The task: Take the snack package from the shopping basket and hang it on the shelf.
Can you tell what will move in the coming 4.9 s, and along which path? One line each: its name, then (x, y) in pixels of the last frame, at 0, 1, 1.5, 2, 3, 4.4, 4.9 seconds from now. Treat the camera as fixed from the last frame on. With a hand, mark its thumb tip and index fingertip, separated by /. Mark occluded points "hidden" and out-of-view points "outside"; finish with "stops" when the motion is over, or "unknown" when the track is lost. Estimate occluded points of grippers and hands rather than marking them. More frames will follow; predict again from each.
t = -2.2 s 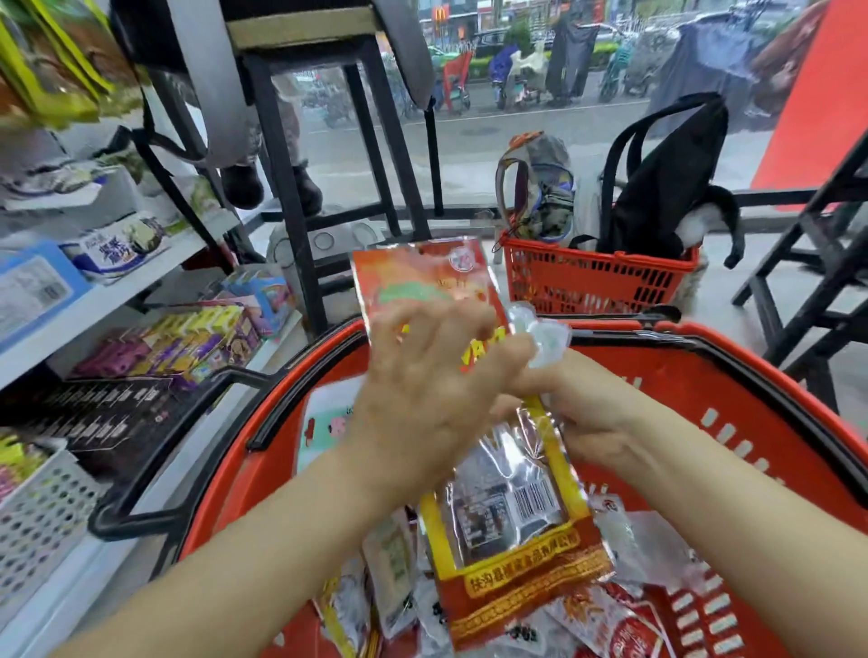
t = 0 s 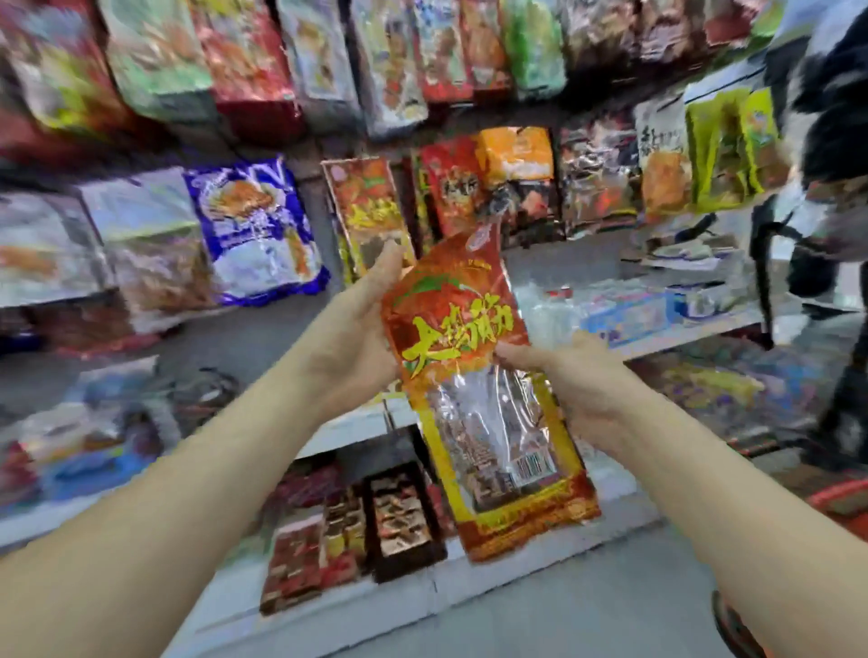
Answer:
red and yellow snack package: (481, 393) (304, 362) (380, 310) (387, 246) (391, 254) (383, 228) (383, 228)
white and mint snack pouch: (549, 322) (353, 319) (382, 231) (428, 233) (458, 255) (423, 234) outside
white and mint snack pouch: hidden (340, 332) (369, 245) (412, 241) (446, 264) (394, 254) outside
left hand: (417, 247)/(463, 266) (208, 244)/(212, 247) (325, 183)/(327, 194) (360, 142)/(362, 141) (349, 174)/(353, 154) (393, 240)/(394, 235) unknown
right hand: (494, 354)/(499, 350) (348, 271)/(349, 289) (355, 195)/(380, 221) (414, 201)/(405, 200) (450, 225)/(442, 227) (415, 204)/(405, 209) unknown

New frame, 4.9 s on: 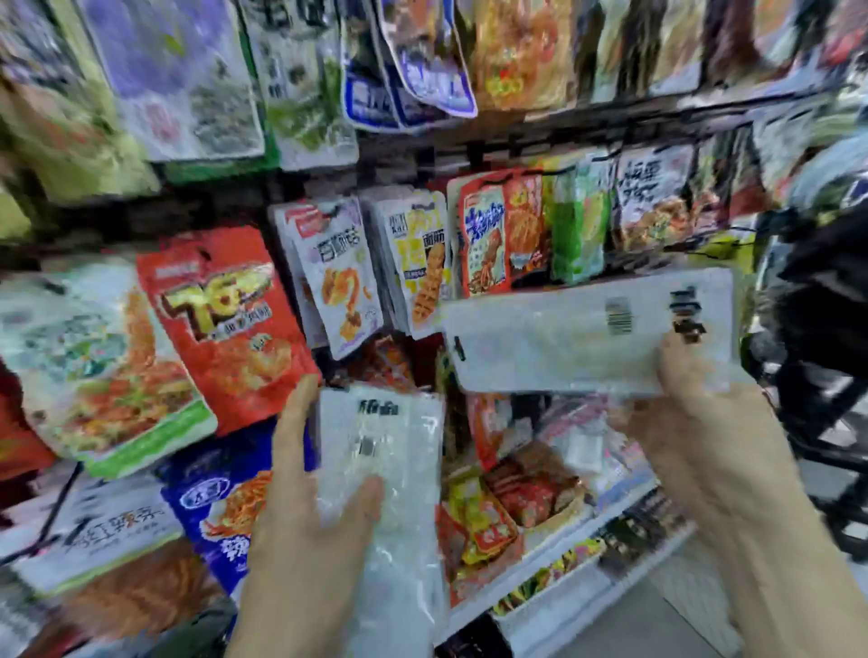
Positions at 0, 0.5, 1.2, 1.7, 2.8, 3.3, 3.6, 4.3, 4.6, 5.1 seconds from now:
white and mint snack pouch: (473, 403) hidden hidden hidden outside outside outside outside hidden hidden

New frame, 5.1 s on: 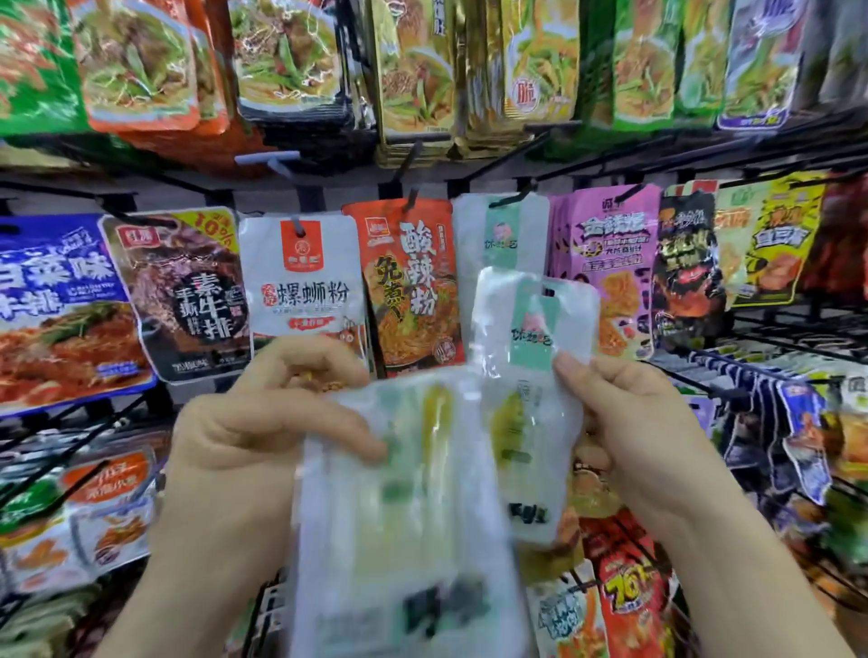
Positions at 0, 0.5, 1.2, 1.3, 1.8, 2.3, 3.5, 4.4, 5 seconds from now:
white and mint snack pouch: (529, 404) (552, 386) (513, 338) (522, 310) (530, 296) (521, 302) hidden hidden hidden
white and mint snack pouch: (404, 522) (461, 473) (508, 463) (529, 453) (602, 370) (593, 373) (508, 306) (505, 294) (510, 295)
left hand: (400, 459)/(390, 454) (423, 395)/(451, 317) (511, 301)/(516, 308) (512, 270)/(521, 286) (539, 152)/(536, 162) (513, 223)/(503, 176) (489, 244)/(490, 177) (509, 338)/(503, 232) (509, 350)/(502, 280)
right hand: (552, 359)/(527, 386) (552, 364)/(539, 401) (532, 377)/(499, 388) (558, 350)/(516, 353) (608, 279)/(594, 282) (592, 280)/(579, 289) (527, 219)/(540, 201) (523, 264)/(538, 194) (591, 263)/(575, 215)

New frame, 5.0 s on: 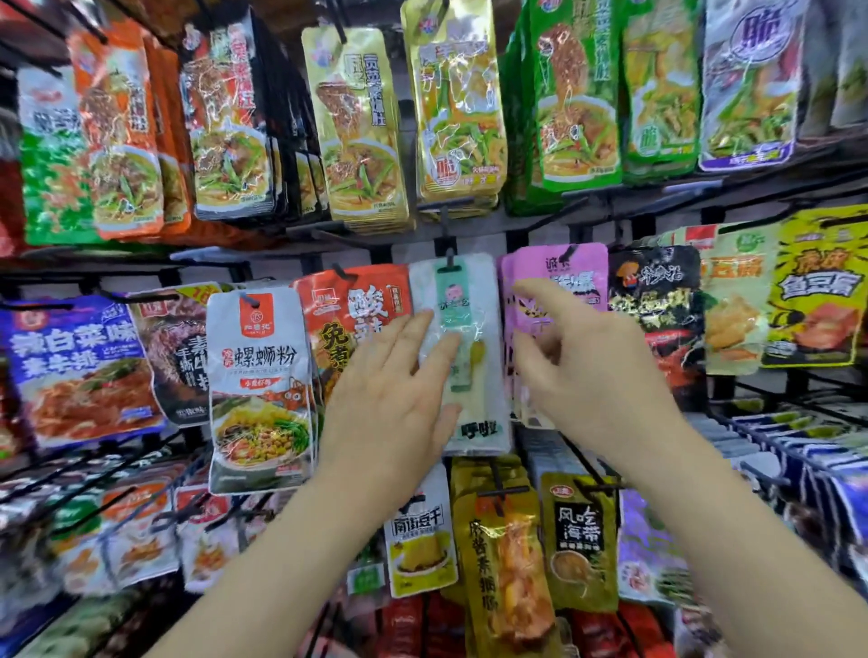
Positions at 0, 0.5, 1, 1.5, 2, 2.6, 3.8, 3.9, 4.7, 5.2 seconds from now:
left hand: (452, 414)/(445, 343) outside unknown
right hand: (516, 329)/(501, 280) outside unknown

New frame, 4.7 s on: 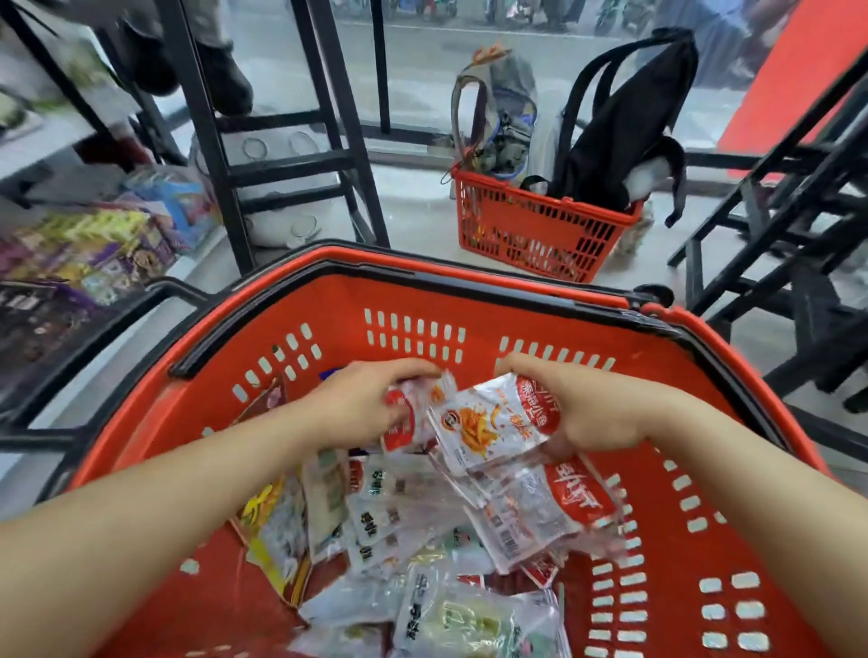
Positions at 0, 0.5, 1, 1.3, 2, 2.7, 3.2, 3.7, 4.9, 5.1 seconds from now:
bunch of small red and white snack packets: (522, 468) (435, 389) outside hidden hidden hidden hidden hidden hidden hidden
left hand: (409, 409)/(448, 373) (394, 327)/(393, 339) unknown
right hand: (536, 459)/(490, 382) (483, 381)/(454, 270) outside unknown

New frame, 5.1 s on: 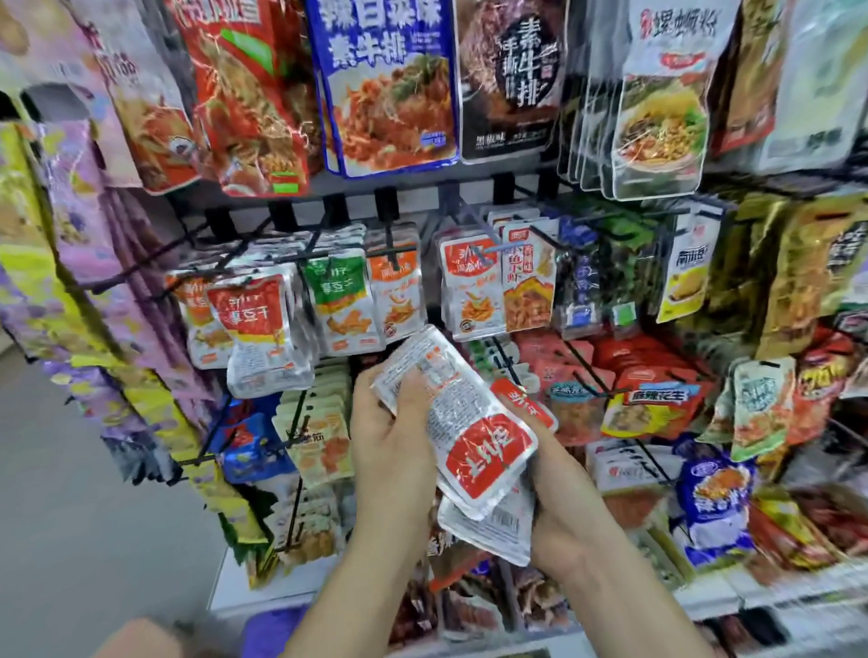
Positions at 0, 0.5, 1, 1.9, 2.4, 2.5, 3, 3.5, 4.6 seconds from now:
bunch of small red and white snack packets: (475, 448) (522, 437) (566, 427) (552, 384) (555, 379) (563, 373) (564, 383) (567, 372) (555, 347)
small red and white snack packet: (454, 421) (479, 379) (499, 346) (499, 289) (489, 296) (483, 291) (493, 279) (493, 279) hidden
small red and white snack packet: hidden hidden (574, 412) (557, 369) (560, 369) (565, 366) (556, 352) (481, 332) (495, 282)

